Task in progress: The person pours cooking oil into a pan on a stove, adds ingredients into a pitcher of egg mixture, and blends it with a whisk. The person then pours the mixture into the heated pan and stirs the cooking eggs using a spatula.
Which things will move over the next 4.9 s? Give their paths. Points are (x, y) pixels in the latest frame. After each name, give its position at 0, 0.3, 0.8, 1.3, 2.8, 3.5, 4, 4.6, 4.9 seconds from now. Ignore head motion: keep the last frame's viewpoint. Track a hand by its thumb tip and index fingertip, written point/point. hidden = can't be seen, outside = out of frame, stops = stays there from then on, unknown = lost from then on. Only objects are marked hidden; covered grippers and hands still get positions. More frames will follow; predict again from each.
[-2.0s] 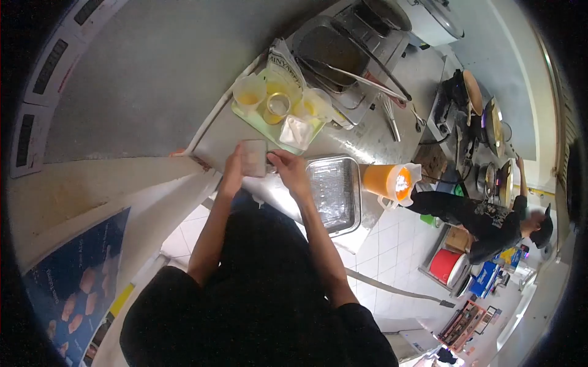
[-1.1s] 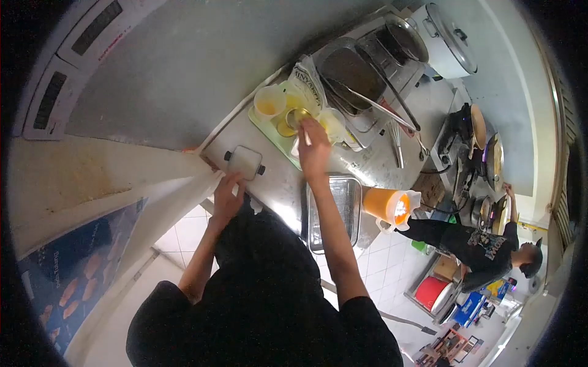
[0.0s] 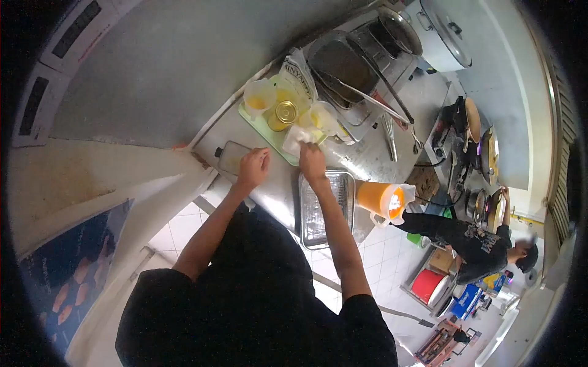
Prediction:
small white scoop: (304, 141) (303, 148) (355, 174) (401, 206) (407, 212) (304, 150) (302, 156) (319, 159) (389, 207)
left hand: (269, 154)/(268, 148) (257, 162)/(256, 155) (231, 178)/(230, 173) (220, 189)/(220, 184) (202, 219)/(202, 218) (200, 238)/(200, 235) (206, 213)/(207, 211) stops
right hand: (304, 146)/(303, 140) (304, 148)/(304, 145) (365, 182)/(363, 177) (397, 210)/(400, 206) (408, 216)/(410, 215) (306, 151)/(307, 152) (312, 161)/(310, 160) (331, 169)/(328, 167) (394, 216)/(392, 214)

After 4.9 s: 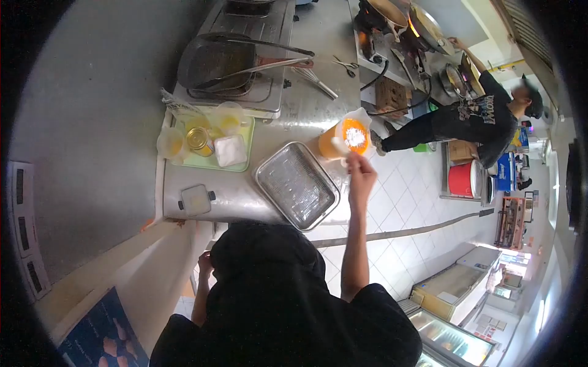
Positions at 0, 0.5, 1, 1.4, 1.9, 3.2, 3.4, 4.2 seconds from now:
square container lid with black clips: (196, 200) (196, 200) (197, 198) (216, 173) (229, 150) (229, 150) (229, 150) (229, 161)
small white scoop: (343, 148) (246, 158) (225, 150) (225, 150) hidden hidden hidden hidden
left hand: (216, 254)/(214, 250) (212, 244)/(211, 247) (182, 202)/(176, 198) (198, 178)/(200, 173) (213, 151)/(209, 149) (211, 153)/(203, 152) (212, 153)/(204, 154) (222, 187)/(205, 178)
right hand: (351, 154)/(349, 152) (256, 156)/(256, 154) (207, 193)/(208, 186) (225, 165)/(228, 160) (243, 141)/(247, 137) (241, 139)/(246, 136) (242, 139)/(249, 136) (266, 167)/(257, 168)

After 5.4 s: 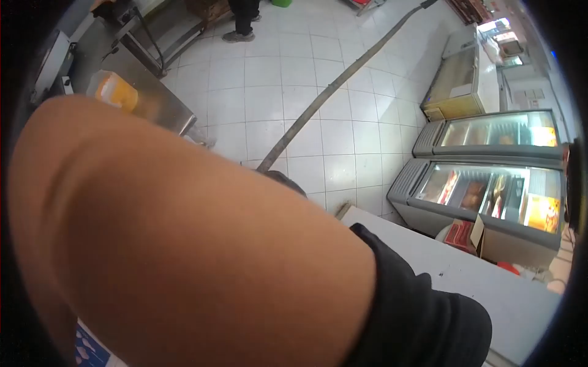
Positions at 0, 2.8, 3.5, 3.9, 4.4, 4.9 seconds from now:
right hand: (84, 295)/(77, 282) outside outside outside outside outside

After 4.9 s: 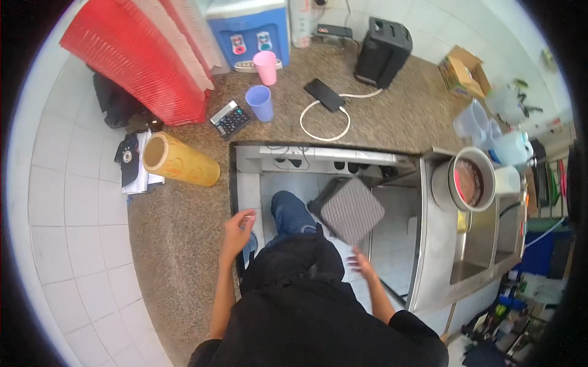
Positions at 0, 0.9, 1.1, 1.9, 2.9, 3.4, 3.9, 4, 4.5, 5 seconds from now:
pink plastic cup: (266, 67) (267, 57) stops
left hand: (251, 213)/(252, 207) (274, 58)/(258, 47) (274, 55)/(257, 49) (275, 51)/(260, 45) stops
right hand: (356, 246)/(350, 252) (327, 36)/(327, 27) (332, 32)/(330, 15) (329, 30)/(332, 19) (333, 9)/(324, 16) (337, 11)/(325, 14) (337, 12)/(324, 15) stops

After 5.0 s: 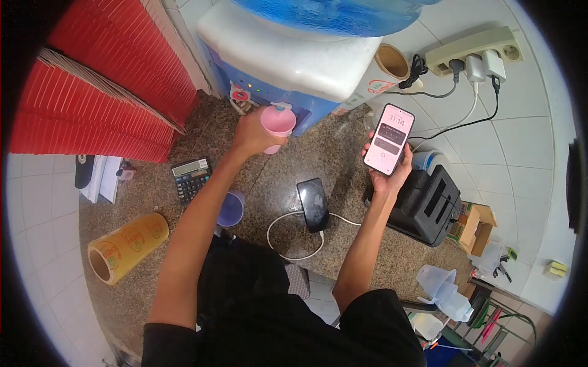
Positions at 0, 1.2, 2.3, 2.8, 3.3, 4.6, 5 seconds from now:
pink plastic cup: (277, 125) (277, 126) outside hidden hidden hidden hidden
smartphone with black cable: (389, 139) (389, 131) (382, 116) hidden hidden hidden hidden
right hand: (408, 143)/(385, 125) (407, 131)/(386, 118) (379, 129)/(391, 111) (370, 152)/(380, 135) (347, 233)/(393, 215) (196, 304)/(194, 295) (194, 328)/(193, 323)

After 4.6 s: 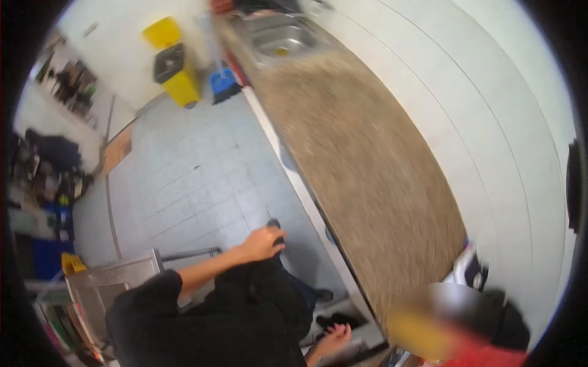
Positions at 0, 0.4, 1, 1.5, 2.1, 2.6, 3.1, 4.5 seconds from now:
left hand: (284, 247)/(286, 236) (158, 160)/(155, 150) (151, 192)/(153, 199) (98, 146)/(99, 148) (87, 125)/(88, 128) (81, 127)/(82, 129) (79, 106)/(80, 108) (61, 112)/(62, 113)
right hand: (340, 329)/(345, 327) (285, 223)/(290, 225) (151, 102)/(152, 101) (134, 108)/(137, 109) (100, 104)/(101, 105) (85, 103)/(87, 104) (105, 83)/(107, 83) (64, 110)/(64, 112)

